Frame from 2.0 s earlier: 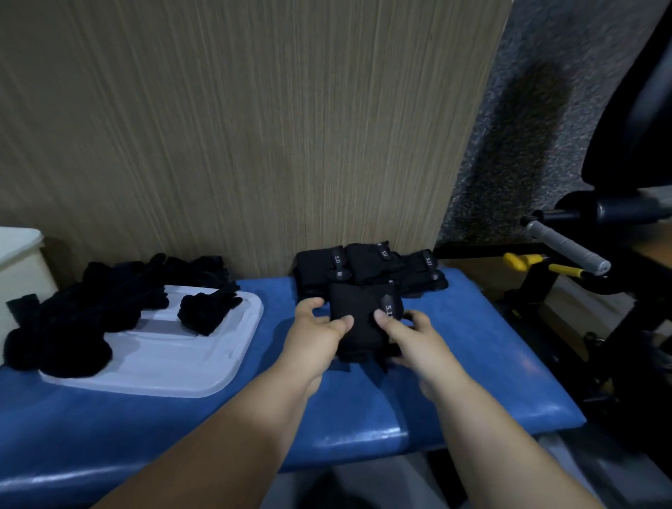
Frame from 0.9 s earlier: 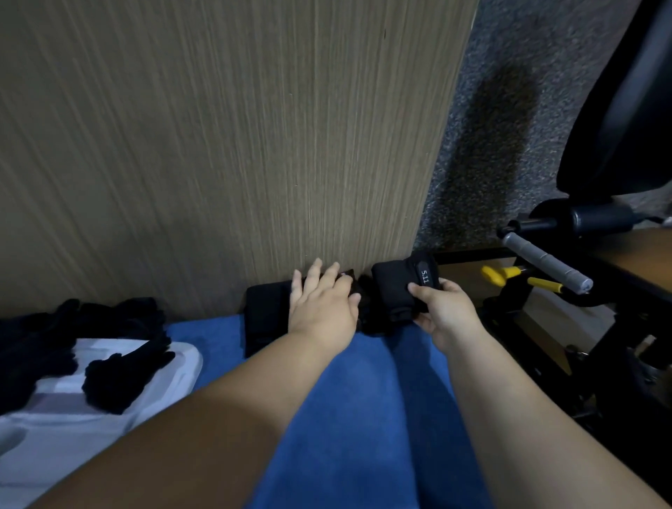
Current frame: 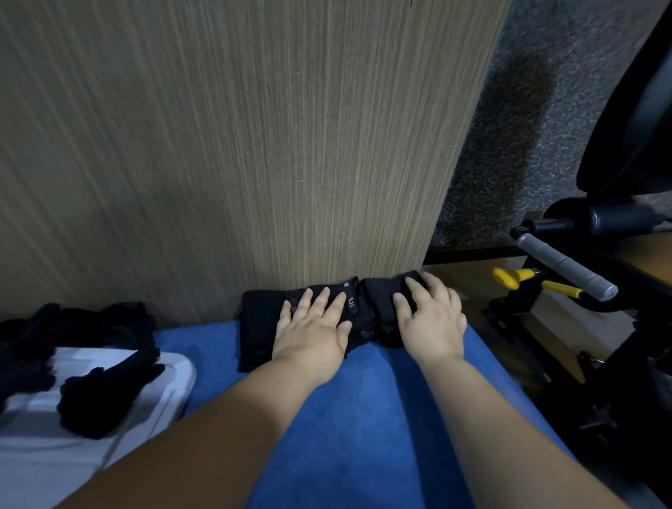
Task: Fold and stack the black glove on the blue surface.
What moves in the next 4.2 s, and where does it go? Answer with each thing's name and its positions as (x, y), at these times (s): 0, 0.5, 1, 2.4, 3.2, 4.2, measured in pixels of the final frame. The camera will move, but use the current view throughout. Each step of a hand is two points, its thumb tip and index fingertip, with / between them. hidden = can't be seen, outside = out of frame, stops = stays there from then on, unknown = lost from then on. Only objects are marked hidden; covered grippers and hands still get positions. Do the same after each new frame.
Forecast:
black fingerless glove: (105, 394) (105, 394) (105, 394) (196, 491) (267, 455) (261, 450)
left hand: (344, 316)/(340, 286) (348, 313)/(341, 286) (313, 308)/(308, 279) outside (250, 491)/(221, 493) (218, 437)/(232, 453)
right hand: (398, 292)/(407, 276) (390, 297)/(406, 282) (385, 285)/(395, 277) outside (293, 448)/(298, 466) (301, 441)/(280, 437)

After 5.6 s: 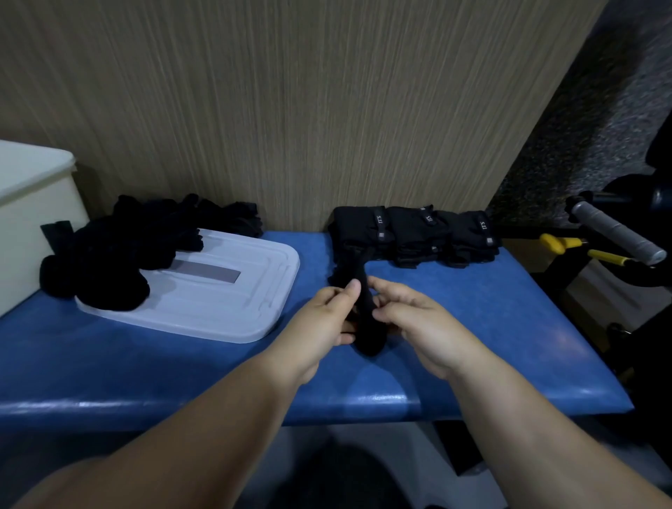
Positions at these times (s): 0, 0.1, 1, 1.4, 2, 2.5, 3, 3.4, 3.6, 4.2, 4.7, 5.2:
black fingerless glove: (363, 312) (357, 309) (384, 309) (407, 307) (443, 313) (437, 309) (422, 311) (469, 316) stops
black fingerless glove: (113, 289) (113, 289) (113, 289) (113, 289) (113, 289) (113, 289) (113, 289) (113, 289) (113, 289) (143, 273) (276, 279) (344, 295)
left hand: (358, 280)/(364, 296) (358, 280)/(355, 294) (373, 288)/(382, 292) (396, 281)/(400, 285) (430, 286)/(420, 264) (447, 320)/(431, 290) (408, 303)/(391, 273) (261, 289)/(256, 271) (158, 279)/(147, 266) (119, 281)/(111, 260) (260, 278)/(258, 265) (324, 302)/(323, 300)
right hand: (370, 313)/(356, 278) (371, 323)/(353, 284) (409, 282)/(395, 288) (437, 294)/(424, 279) (477, 297)/(485, 266) (452, 313)/(455, 288) (433, 291)/(431, 267) (304, 302)/(301, 287) (228, 300)/(227, 286) (137, 283)/(147, 263) (291, 283)/(281, 275) (347, 310)/(352, 297)

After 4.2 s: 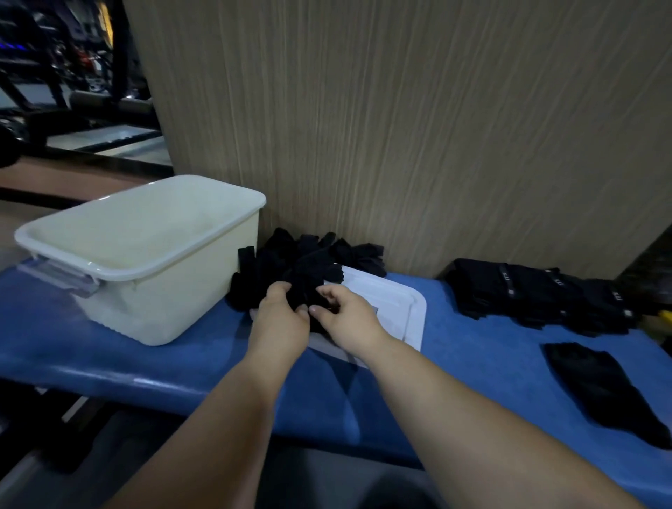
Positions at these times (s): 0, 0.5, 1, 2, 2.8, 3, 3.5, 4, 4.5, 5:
black fingerless glove: (304, 297) (430, 321) (488, 346) (507, 353) (476, 343) (475, 344) (466, 343) (467, 345) (472, 346) (472, 339)
left hand: (300, 302)/(289, 283) (426, 319)/(424, 307) (473, 350)/(477, 349) (505, 364)/(496, 363) (461, 324)/(474, 327) (451, 316)/(471, 321) (436, 315)/(458, 321) (440, 319)/(467, 326) (443, 320)/(467, 326) (442, 317)/(465, 318)
right hand: (310, 306)/(314, 289) (453, 328)/(443, 319) (497, 362)/(508, 350) (531, 362)/(547, 361) (530, 368)/(540, 358) (532, 364)/(542, 355) (523, 362)/(531, 346) (525, 363)/(524, 346) (525, 361)/(537, 351) (536, 350)/(556, 354)

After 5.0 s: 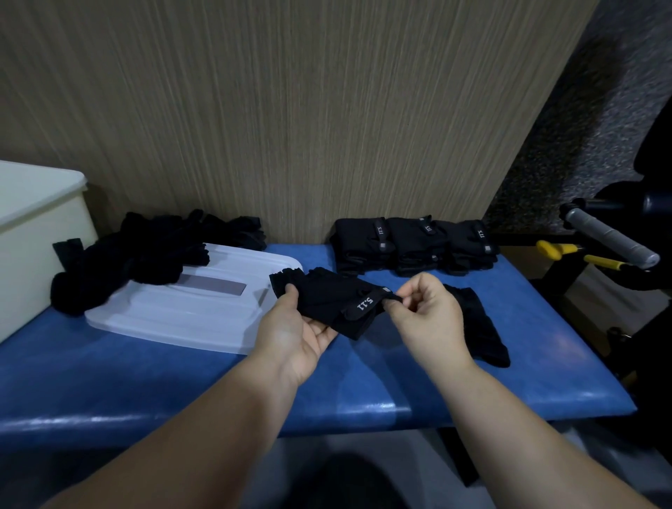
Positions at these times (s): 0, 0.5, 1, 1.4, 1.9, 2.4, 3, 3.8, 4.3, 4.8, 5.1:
black fingerless glove: (478, 324) (478, 324) (478, 324) (478, 324) (478, 324) (478, 324) (478, 324) (453, 315) (381, 318) (390, 315) (387, 302)
black fingerless glove: (332, 300) (342, 302) (372, 310) (340, 321) (370, 322) (370, 324) (381, 324) (386, 324) (384, 356) stops
left hand: (295, 284)/(320, 281) (308, 283)/(335, 283) (342, 288)/(332, 297) (335, 291)/(347, 297) (350, 295)/(360, 292) (356, 313)/(361, 286) (366, 328)/(363, 300) (375, 330)/(369, 300) (352, 293)/(359, 316) (375, 305)/(350, 288) (363, 301)/(363, 280)
right hand: (385, 300)/(397, 302) (375, 290)/(359, 305) (388, 291)/(379, 276) (351, 322)/(349, 306) (387, 296)/(378, 288) (374, 311)/(382, 278) (406, 294)/(404, 270) (456, 302)/(468, 300) (373, 296)/(380, 282) (403, 308)/(413, 328) (391, 296)/(401, 289)

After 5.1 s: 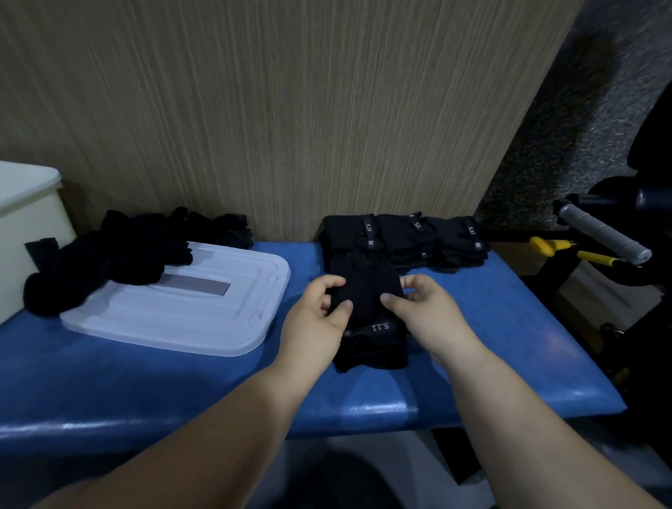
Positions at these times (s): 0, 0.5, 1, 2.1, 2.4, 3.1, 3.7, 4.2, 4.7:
black fingerless glove: (368, 302) (366, 319) (362, 315) (364, 319) (367, 308) hidden hidden hidden hidden
black fingerless glove: (371, 353) (371, 353) (367, 359) (369, 352) (371, 330) (363, 323) (361, 325) (367, 329) (361, 334)
left hand: (348, 300)/(348, 279) (343, 312)/(338, 298) (357, 319)/(362, 299) (341, 356)/(357, 326) (351, 324)/(357, 321) (337, 304)/(321, 277) (342, 311)/(325, 275) (358, 320)/(360, 291) (356, 331)/(356, 296)
right hand: (377, 295)/(387, 288) (384, 311)/(398, 291) (369, 317)/(361, 297) (418, 360)/(377, 328) (389, 369)/(377, 331) (375, 311)/(378, 316) (373, 309)/(382, 320) (374, 315)/(380, 277) (366, 321)/(361, 294)

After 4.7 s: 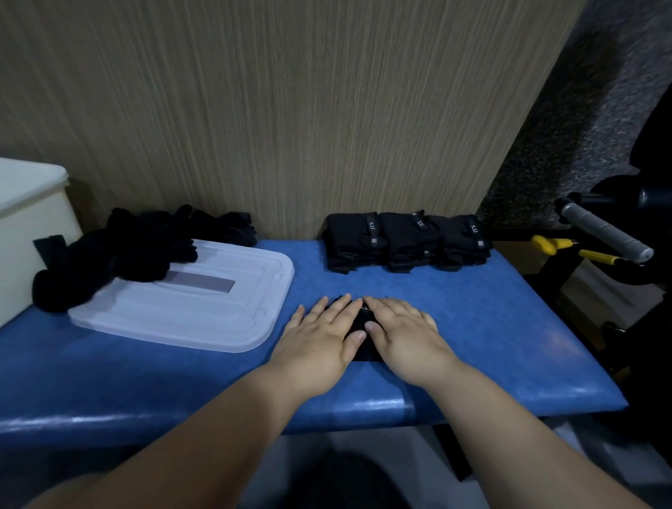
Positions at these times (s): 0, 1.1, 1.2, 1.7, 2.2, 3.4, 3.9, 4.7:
black fingerless glove: (364, 331) (363, 290) (365, 276) (365, 208) (359, 225) stops
crumpled black glove: (141, 263) (141, 263) (141, 263) (141, 263) (141, 263) (141, 263) (141, 263) (171, 262)
left hand: (359, 328)/(359, 293) (347, 283)/(336, 286) (350, 269)/(336, 267) (351, 207)/(336, 183) (347, 220)/(347, 199) (271, 231)/(264, 214) (137, 281)/(121, 259) (145, 262)/(135, 241)
right hand: (369, 318)/(365, 292) (376, 293)/(377, 294) (377, 283)/(379, 279) (377, 205)/(400, 194) (368, 219)/(374, 196) (319, 214)/(322, 212) (178, 270)/(194, 242) (185, 256)/(190, 259)

